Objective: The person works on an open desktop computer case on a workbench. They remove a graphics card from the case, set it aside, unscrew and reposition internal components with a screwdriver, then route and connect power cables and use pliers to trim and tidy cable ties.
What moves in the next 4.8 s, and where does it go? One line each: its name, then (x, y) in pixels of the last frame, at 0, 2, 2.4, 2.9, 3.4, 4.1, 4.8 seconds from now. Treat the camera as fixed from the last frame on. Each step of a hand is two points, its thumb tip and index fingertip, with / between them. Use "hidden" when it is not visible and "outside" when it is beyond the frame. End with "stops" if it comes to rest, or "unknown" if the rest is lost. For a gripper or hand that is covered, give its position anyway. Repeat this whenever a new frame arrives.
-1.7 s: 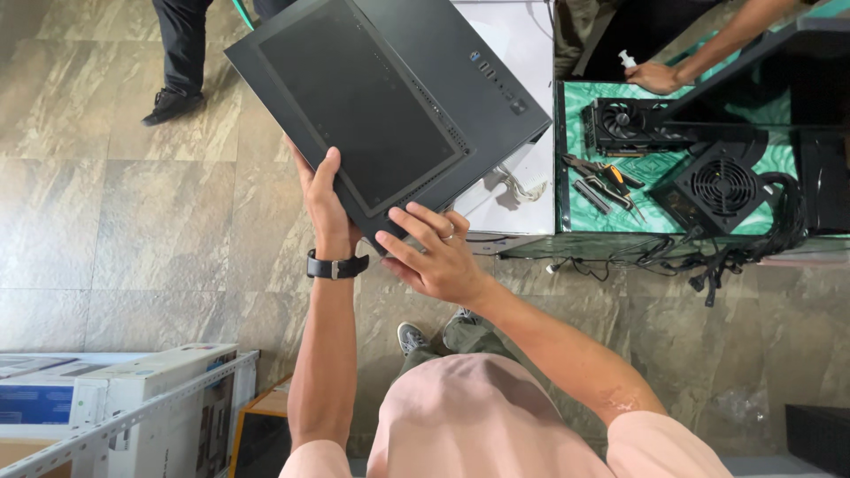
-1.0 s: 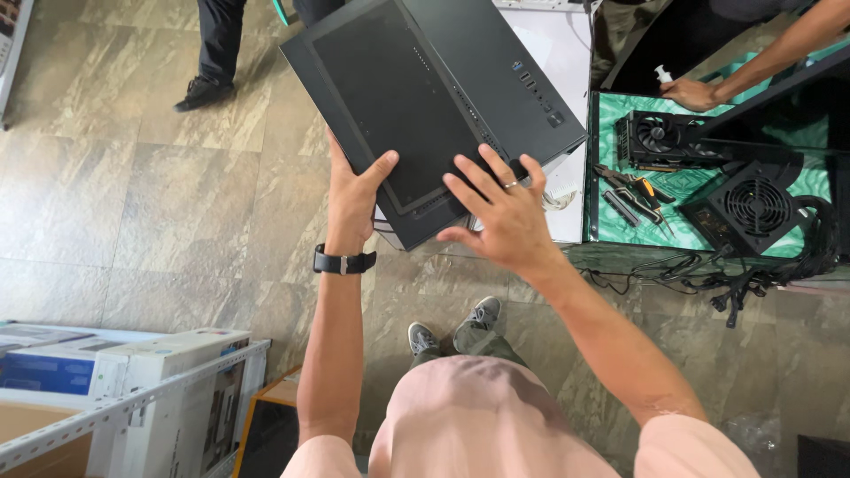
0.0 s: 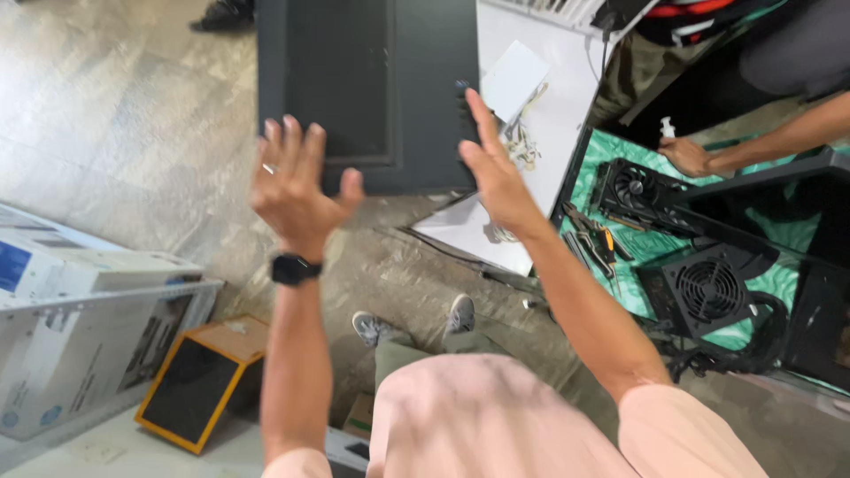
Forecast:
black computer case: (368, 80) (364, 81) (415, 50) (477, 37) (466, 9) stops
white power supply unit: (514, 80) (514, 80) (514, 80) (514, 80) (522, 138) (498, 174) (498, 174)
white power cable bundle: (521, 146) (521, 146) (521, 146) (521, 146) (521, 146) (489, 151) (448, 113)
left hand: (351, 165)/(315, 127) (424, 165)/(331, 158) (419, 150)/(334, 110) (399, 94)/(344, 18) (455, 146)/(429, 127) (443, 147)/(445, 124) (427, 144)/(436, 114)
right hand: (464, 146)/(468, 91) outside outside (584, 37)/(602, 15) (520, 178)/(546, 114) (528, 126)/(522, 123) (477, 100)/(471, 101)

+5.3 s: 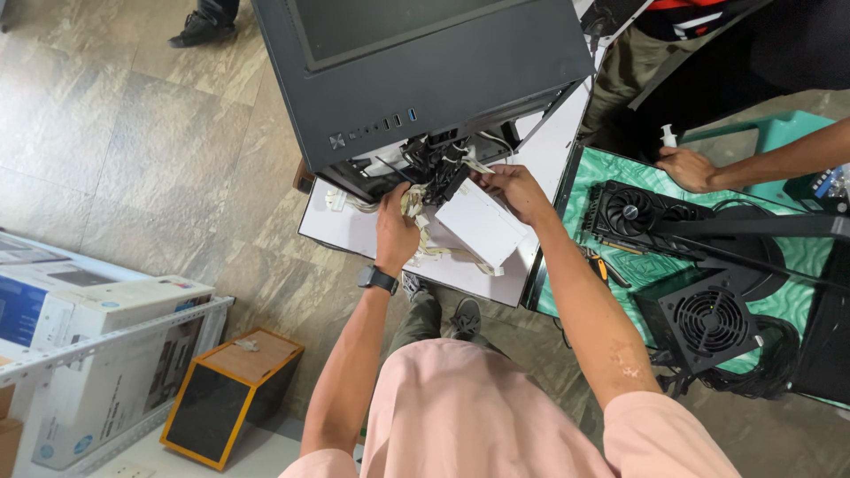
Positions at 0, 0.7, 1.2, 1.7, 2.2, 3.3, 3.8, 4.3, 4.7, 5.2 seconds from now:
white power cable bundle: (420, 212) (452, 137) (471, 138) (484, 152) (465, 156) (452, 165) (452, 165) (419, 198) (466, 162) (462, 152)
black cable bundle: (442, 173) (436, 163) (441, 155) (452, 149) (439, 144) (429, 145) (428, 144) (439, 148) (451, 139) (435, 139)
left hand: (403, 215)/(407, 175) (450, 191)/(416, 159) (442, 172)/(430, 151) (452, 155)/(434, 132) (445, 161)/(447, 151) (436, 155)/(441, 141) (436, 158)/(442, 144) (478, 162)/(469, 146) (478, 164)/(459, 160) (465, 164)/(454, 169)
right hand: (476, 170)/(469, 172) (469, 133)/(460, 137) (493, 127)/(484, 128) (472, 141)/(480, 133) (438, 148)/(442, 145) (470, 152)/(470, 159) (467, 141)/(461, 148) (471, 148)/(455, 150) (477, 129)/(468, 134) (462, 140)/(459, 129)

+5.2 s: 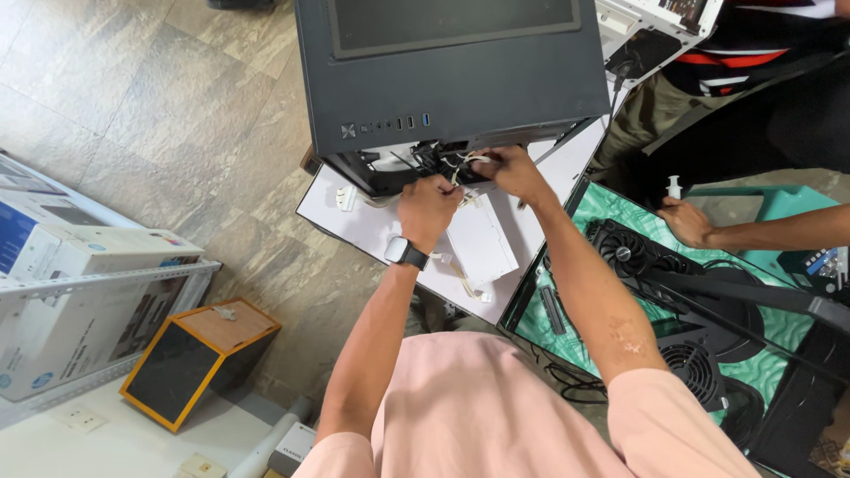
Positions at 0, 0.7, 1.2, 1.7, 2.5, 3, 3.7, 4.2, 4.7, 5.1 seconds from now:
white power cable bundle: (462, 175) (457, 191) (452, 191) (456, 202) (463, 177) (415, 206) (412, 213) (472, 173) (472, 173) (478, 177)
left hand: (464, 187)/(453, 190) (459, 190)/(458, 184) (452, 195)/(445, 184) (452, 199)/(450, 192) (453, 161)/(450, 159) (495, 156)/(510, 134) (495, 167)/(497, 161) (457, 179)/(458, 174) (456, 165)/(459, 166) (448, 181)/(455, 172)
right hand: (465, 163)/(465, 151) (457, 154)/(460, 145) (468, 139)/(464, 146) (457, 171)/(457, 157) (463, 154)/(461, 150) (471, 154)/(463, 147) (475, 173)/(462, 161) (481, 166)/(480, 159) (475, 168)/(472, 165) (514, 199)/(506, 188)

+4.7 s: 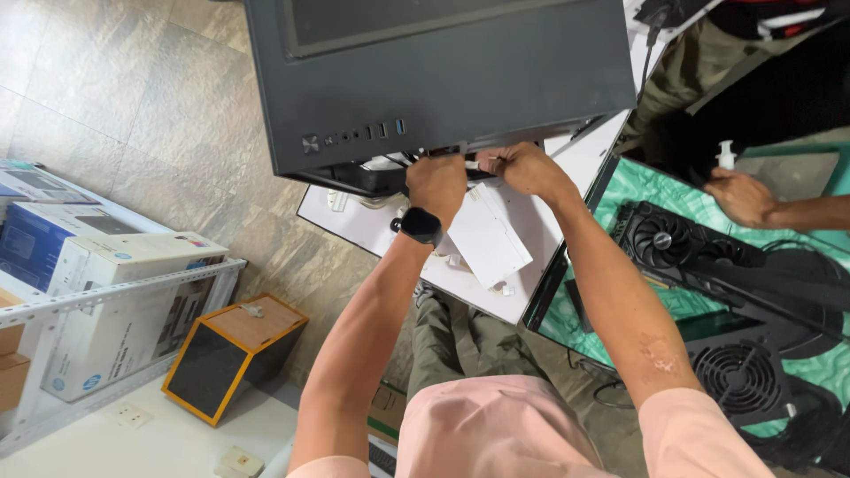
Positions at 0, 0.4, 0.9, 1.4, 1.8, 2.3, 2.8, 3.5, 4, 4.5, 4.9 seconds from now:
white power cable bundle: (473, 166) (481, 169) (442, 251) (443, 251) (443, 252) (461, 175) (459, 176) (437, 198) (438, 194) (439, 192) (456, 181)
black cable bundle: hidden hidden hidden hidden hidden hidden hidden (407, 172) (397, 174) (392, 174) (380, 185)
left hand: (452, 159)/(457, 159) (447, 177)/(454, 165) (451, 173)/(457, 167) (453, 170)/(458, 165) (453, 170)/(459, 166) (454, 172)/(456, 166) (443, 182)/(447, 183) (422, 203)/(432, 183) (423, 203)/(431, 179) (426, 204)/(433, 181) (441, 193)/(445, 185)
right hand: (476, 161)/(473, 156) (526, 192)/(516, 179) (500, 144)/(495, 141) (509, 137)/(503, 123) (473, 140)/(470, 133) (453, 147)/(454, 147) (447, 151)/(449, 160) (455, 174)/(459, 166) (465, 163)/(458, 159) (471, 165)/(468, 153) (481, 152)/(473, 146)

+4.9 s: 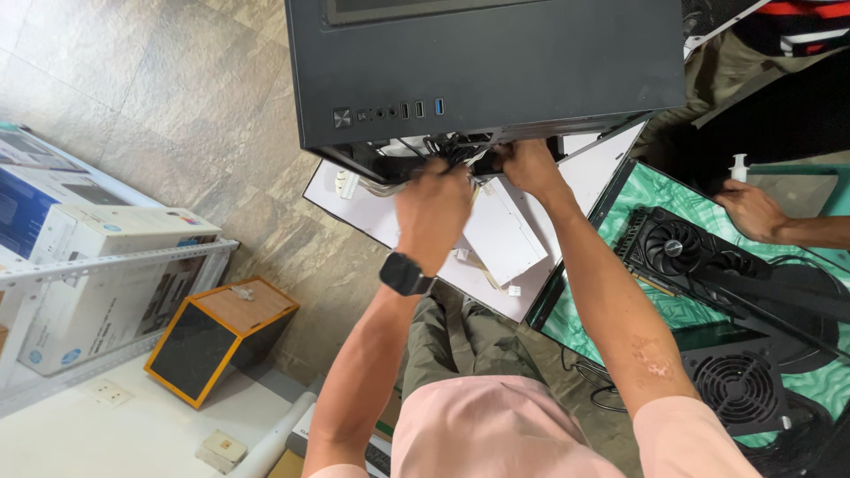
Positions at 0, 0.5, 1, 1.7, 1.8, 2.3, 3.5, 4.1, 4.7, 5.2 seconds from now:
white power cable bundle: (474, 173) (497, 165) (502, 153) (461, 207) (461, 209) (456, 201) (475, 197) (471, 192) (457, 196) (438, 203)
black cable bundle: (449, 150) (449, 150) (449, 150) (479, 156) (480, 157) (462, 154) (463, 145) (444, 152) stops
left hand: (460, 183)/(464, 176) (480, 162)/(478, 168) (477, 156)/(475, 163) (469, 173)/(457, 179) (469, 175)/(457, 181) (449, 169)/(437, 180) (468, 169)/(482, 156) (447, 216)/(472, 193) (435, 231)/(444, 229) (387, 205)/(393, 186)
right hand: (502, 145)/(494, 138) (496, 151)/(488, 158) (501, 153)/(501, 141) (493, 143)/(486, 148) (487, 141)/(483, 142) (491, 139)/(488, 140) (493, 152)/(488, 145) (488, 138)/(482, 151) (502, 176)/(499, 158) (534, 173)/(523, 163)

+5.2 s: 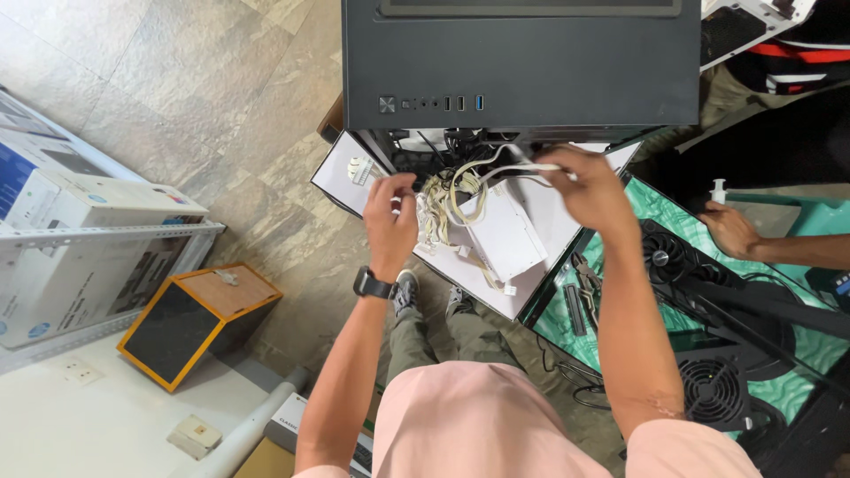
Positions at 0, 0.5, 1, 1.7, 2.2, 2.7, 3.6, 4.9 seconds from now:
white power supply unit: (503, 232) (503, 232) (459, 243) (481, 256) stops
white power cable bundle: (454, 199) (441, 209) (419, 220) (433, 212) (430, 214) (431, 205) (433, 185) (431, 200)
black cable bundle: (445, 153) (455, 153) (453, 147) (455, 150) (460, 158) (482, 159) (502, 189) (514, 165)
left hand: (406, 197)/(413, 180) (419, 171)/(413, 171) (439, 170)/(414, 148) (442, 182)/(427, 168) (427, 226)/(422, 202) (434, 220)/(433, 173) (430, 167)/(450, 138) (418, 221)/(427, 174)
right hand: (548, 179)/(539, 168) (580, 236)/(567, 230) (472, 202)/(462, 188) (465, 196)/(471, 172) (447, 204)/(470, 182) (479, 193)/(478, 181) (487, 206)/(476, 203) (502, 190)/(497, 179)

